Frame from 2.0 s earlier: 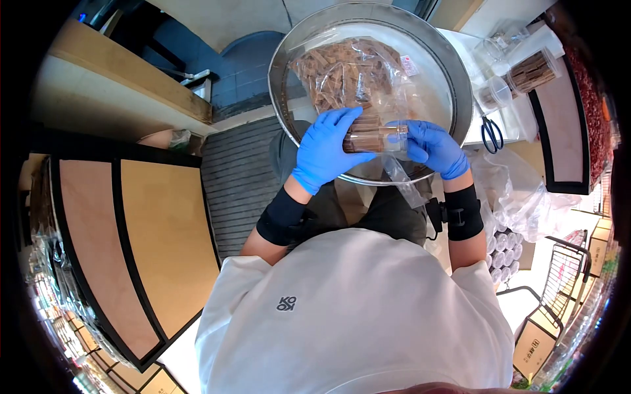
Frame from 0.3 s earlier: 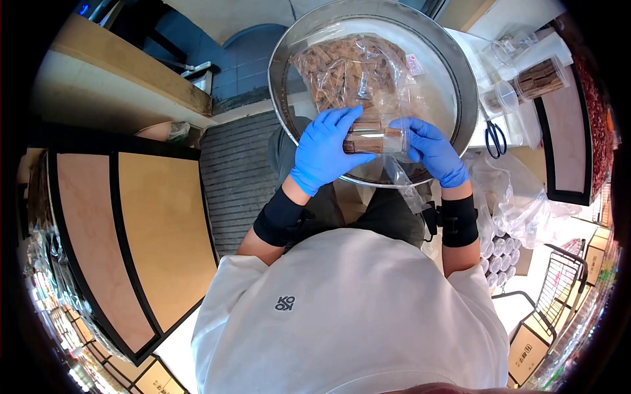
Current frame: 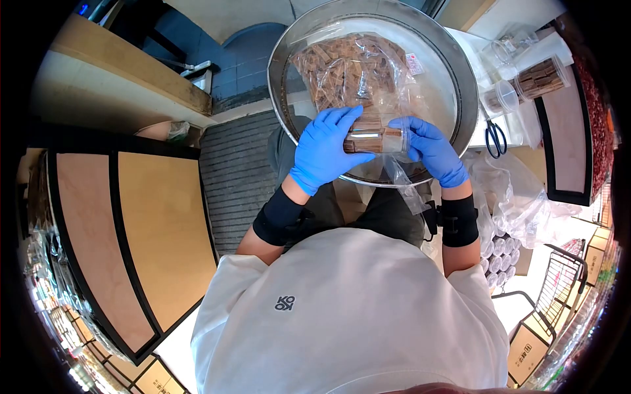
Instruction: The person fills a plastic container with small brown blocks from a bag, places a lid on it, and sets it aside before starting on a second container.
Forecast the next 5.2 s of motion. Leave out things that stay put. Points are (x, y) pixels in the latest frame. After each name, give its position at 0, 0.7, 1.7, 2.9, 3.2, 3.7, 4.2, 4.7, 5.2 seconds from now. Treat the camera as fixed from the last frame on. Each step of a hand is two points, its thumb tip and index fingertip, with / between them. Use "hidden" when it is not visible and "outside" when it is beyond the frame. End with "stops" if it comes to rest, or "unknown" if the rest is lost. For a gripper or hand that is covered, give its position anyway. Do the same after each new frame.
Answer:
clear plastic jar of brown sticks: (371, 139) (370, 134) (371, 131) (344, 138) (337, 114) (338, 134) (334, 122) (354, 149) (359, 137)
small bunch of brown sticks: (389, 132) (387, 126) hidden (407, 148) (402, 147) (398, 150) (390, 149) (392, 146) (385, 130)
left hand: (368, 153)/(362, 104) (367, 149)/(358, 102) (363, 135)/(351, 86) (358, 143)/(326, 92) (362, 136)/(326, 83) (363, 141)/(331, 91) (350, 137)/(328, 95) (367, 147)/(337, 95) (377, 151)/(356, 99)
right hand: (403, 131)/(390, 122) (403, 123)/(395, 116) (399, 133)/(391, 128) (421, 162)/(429, 143) (415, 162)/(423, 141) (412, 160)/(420, 140) (403, 168)/(410, 149) (408, 158)/(418, 141) (391, 145)/(397, 135)

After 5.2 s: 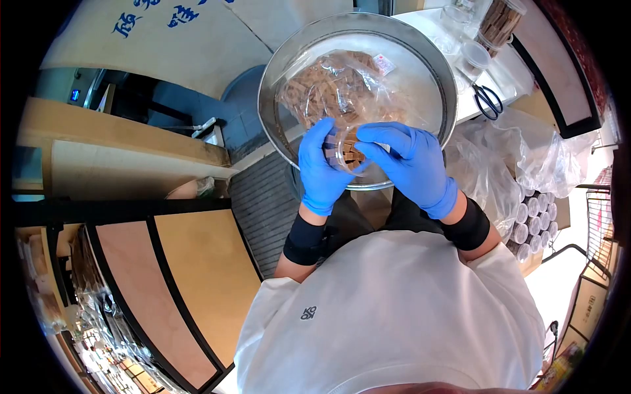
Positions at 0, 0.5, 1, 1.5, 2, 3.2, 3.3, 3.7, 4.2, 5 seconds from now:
clear plastic jar of brown sticks: (345, 150) (348, 166) (351, 160) (360, 155) (366, 150) (367, 153) (363, 152) (362, 150) (364, 152) (322, 148)
left hand: (367, 156)/(329, 119) (345, 149)/(317, 133) (344, 148)/(329, 132) (361, 152)/(339, 129) (375, 154)/(347, 121) (382, 167)/(352, 122) (374, 168)/(343, 121) (368, 166)/(345, 132) (373, 165)/(351, 125) (351, 156)/(305, 130)
right hand: (363, 148)/(365, 138) (358, 177)/(360, 159) (363, 167)/(365, 149) (364, 156)/(368, 144) (372, 147)/(371, 139) (362, 170)/(361, 138) (367, 166)/(366, 133) (368, 170)/(358, 127) (363, 171)/(361, 135) (399, 145)/(385, 130)

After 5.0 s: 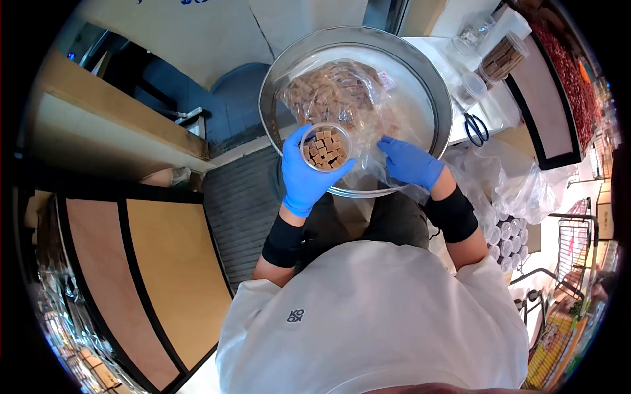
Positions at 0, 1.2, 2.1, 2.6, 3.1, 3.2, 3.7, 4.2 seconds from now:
clear plastic jar of brown sticks: (324, 149) (315, 146) (316, 142) (316, 144) (317, 144) (316, 144) (316, 145) (362, 148)
clear plastic bag of brown sticks: (340, 99) (323, 96) (330, 96) (335, 96) stops
left hand: (351, 160)/(312, 127) (331, 153)/(304, 125) (334, 147)/(300, 123) (334, 149)/(301, 125) (336, 150)/(302, 125) (335, 148)/(301, 124) (332, 148)/(299, 125) (378, 159)/(353, 123)
right hand: (391, 158)/(379, 142) (339, 92)/(339, 90) (337, 110)/(333, 68) (348, 121)/(337, 96) (352, 123)/(343, 101) (346, 121)/(342, 98) (350, 127)/(341, 116) (363, 125)/(357, 116)

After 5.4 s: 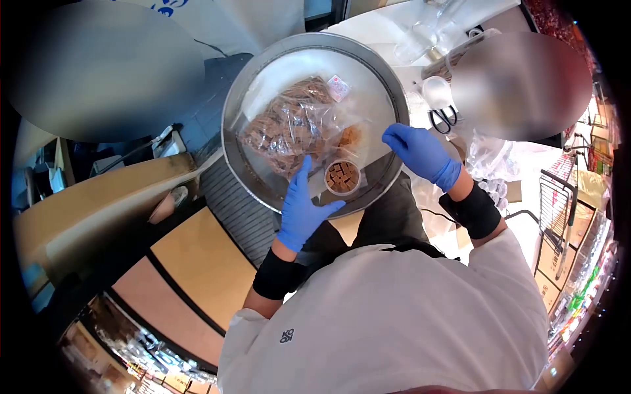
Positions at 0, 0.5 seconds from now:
left hand: (341, 200)/(306, 153) (255, 254)/(257, 256)
right hand: (387, 138)/(388, 137) (518, 151)/(509, 181)

